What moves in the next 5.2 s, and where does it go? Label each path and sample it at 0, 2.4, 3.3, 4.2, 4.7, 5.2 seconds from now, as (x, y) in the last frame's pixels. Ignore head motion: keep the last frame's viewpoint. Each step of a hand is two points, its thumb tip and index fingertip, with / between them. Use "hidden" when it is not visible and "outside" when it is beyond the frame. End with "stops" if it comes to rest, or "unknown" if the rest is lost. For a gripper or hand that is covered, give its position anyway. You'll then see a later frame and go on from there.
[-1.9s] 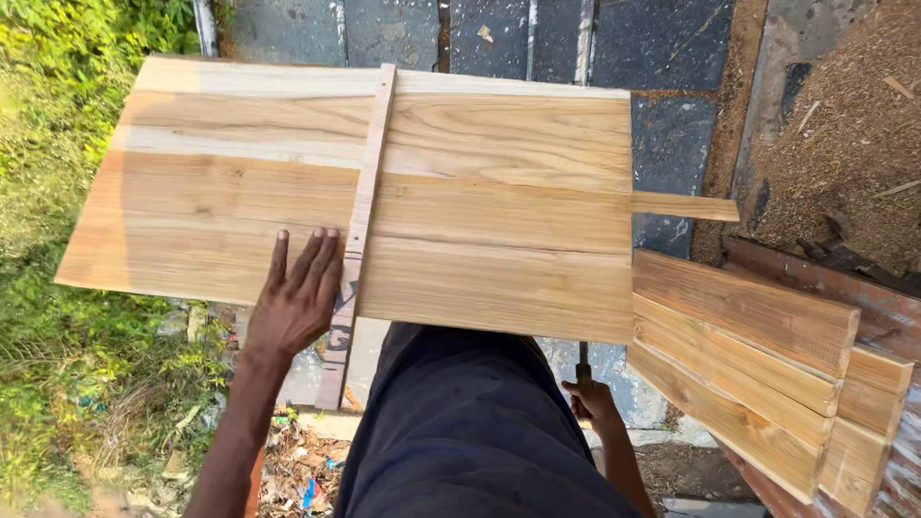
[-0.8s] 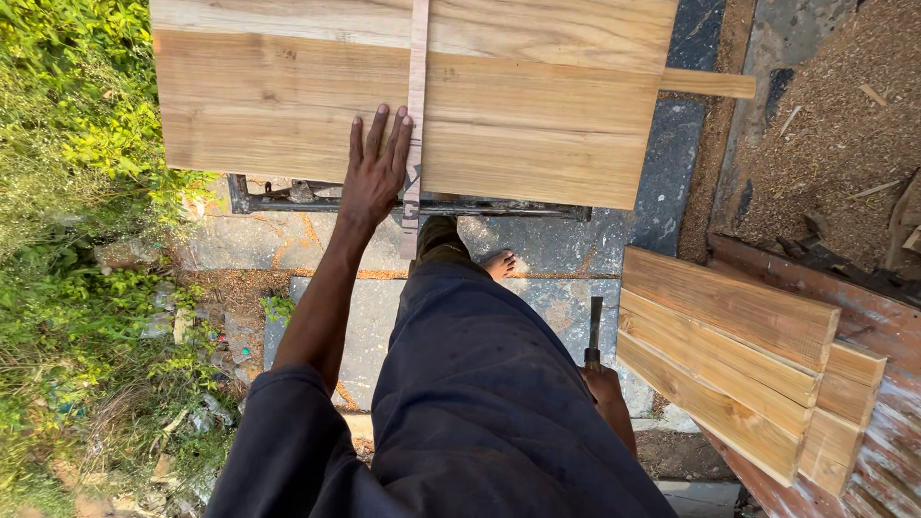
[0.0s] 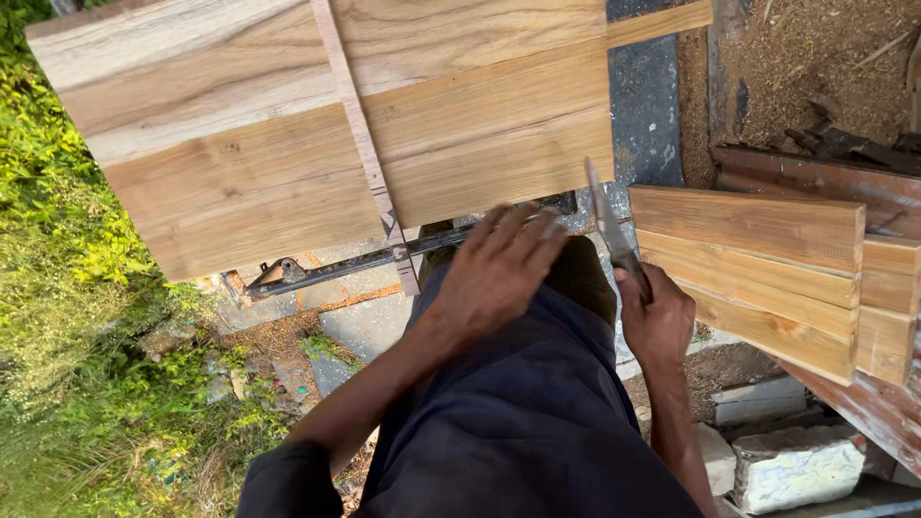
wooden-handled chisel: (625, 262) (523, 181) (486, 193) (493, 185) (481, 191) (483, 185)
ball-peen hammer: hidden hidden (746, 239) (848, 252) (797, 251) (683, 222)
left hand: (531, 254)/(540, 215) (559, 172)/(569, 152) (532, 171)/(536, 162) (512, 161)/(511, 156) (513, 162)/(503, 157) (526, 182)/(507, 137)

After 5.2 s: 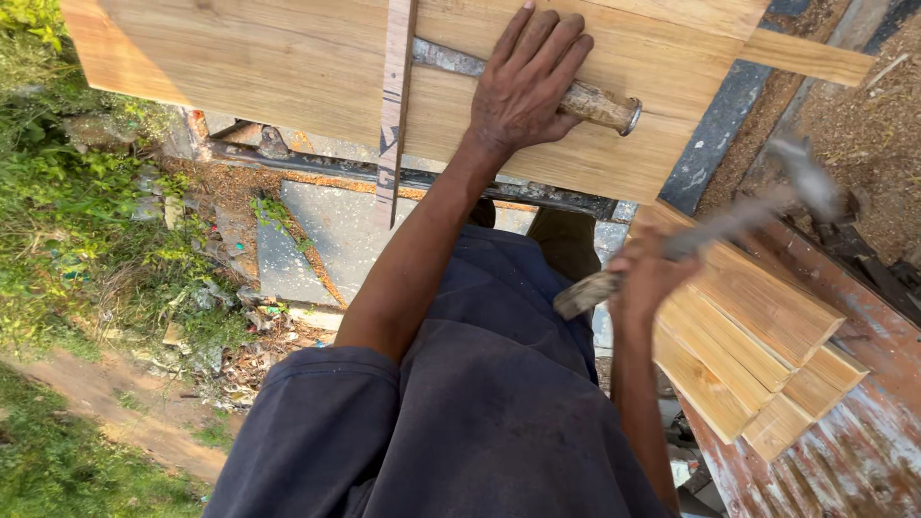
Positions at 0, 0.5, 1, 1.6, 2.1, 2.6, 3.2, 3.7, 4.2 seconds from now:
wooden-handled chisel: (525, 83) (529, 81) (524, 80) (519, 57) (553, 27) outside outside outside outside
ball-peen hammer: (705, 235) (628, 212) (632, 215) (703, 201) (807, 248) (855, 105) (847, 63) (729, 49) (784, 56)
left hand: (572, 107)/(585, 38) (567, 95)/(594, 33) (579, 74)/(581, 28) (600, 127)/(589, 7) (623, 53)/(613, 8) outside outside outside outside
right hand: (655, 226)/(672, 235) (605, 225)/(615, 236) (594, 224)/(611, 231) (652, 218)/(678, 222) (766, 232)/(765, 242) (820, 102)/(795, 127) (835, 49)/(788, 87) (746, 39)/(710, 90) (769, 38)/(730, 86)

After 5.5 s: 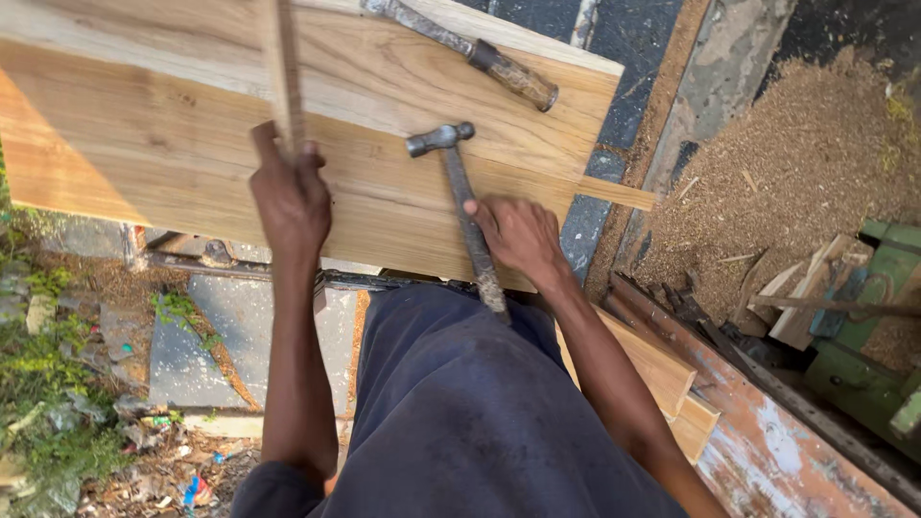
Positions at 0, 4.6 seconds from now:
thin pinkish wooden strip: (292, 122) (592, 49)
ball-peen hammer: (466, 213) (601, 335)
left hand: (307, 146)/(292, 138) outside
right hand: (480, 196)/(490, 207) (593, 328)/(583, 328)

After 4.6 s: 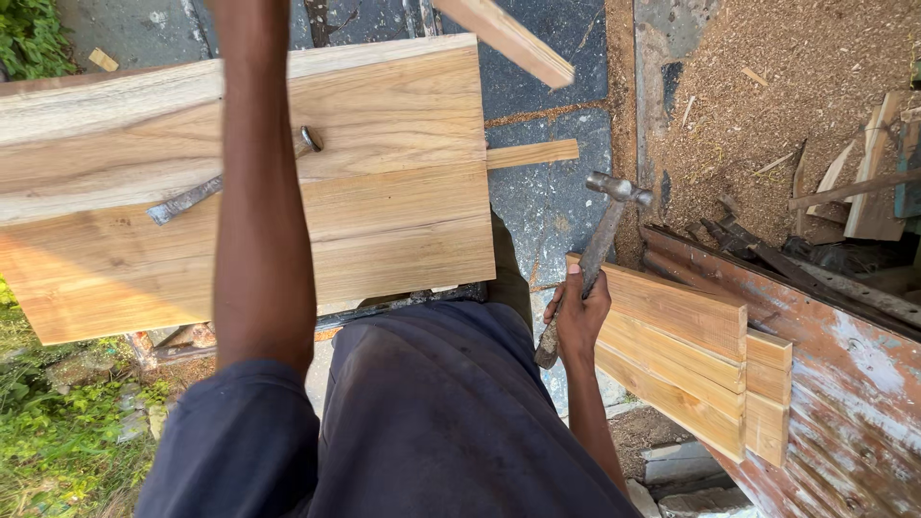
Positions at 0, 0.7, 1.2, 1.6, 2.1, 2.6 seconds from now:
thin pinkish wooden strip: (439, 0) (409, 70) (470, 57) (483, 63) (497, 70) (496, 74)
ball-peen hammer: (587, 270) (577, 267) (579, 253) (576, 161) (617, 134) (624, 179)
left hand: outside (397, 89)/(372, 57) (449, 55)/(448, 34) unknown
right hand: (574, 266)/(568, 270) (566, 264)/(560, 275) (562, 252)/(561, 267) (551, 176)/(560, 190) (569, 158)/(575, 159) (569, 171)/(579, 173)

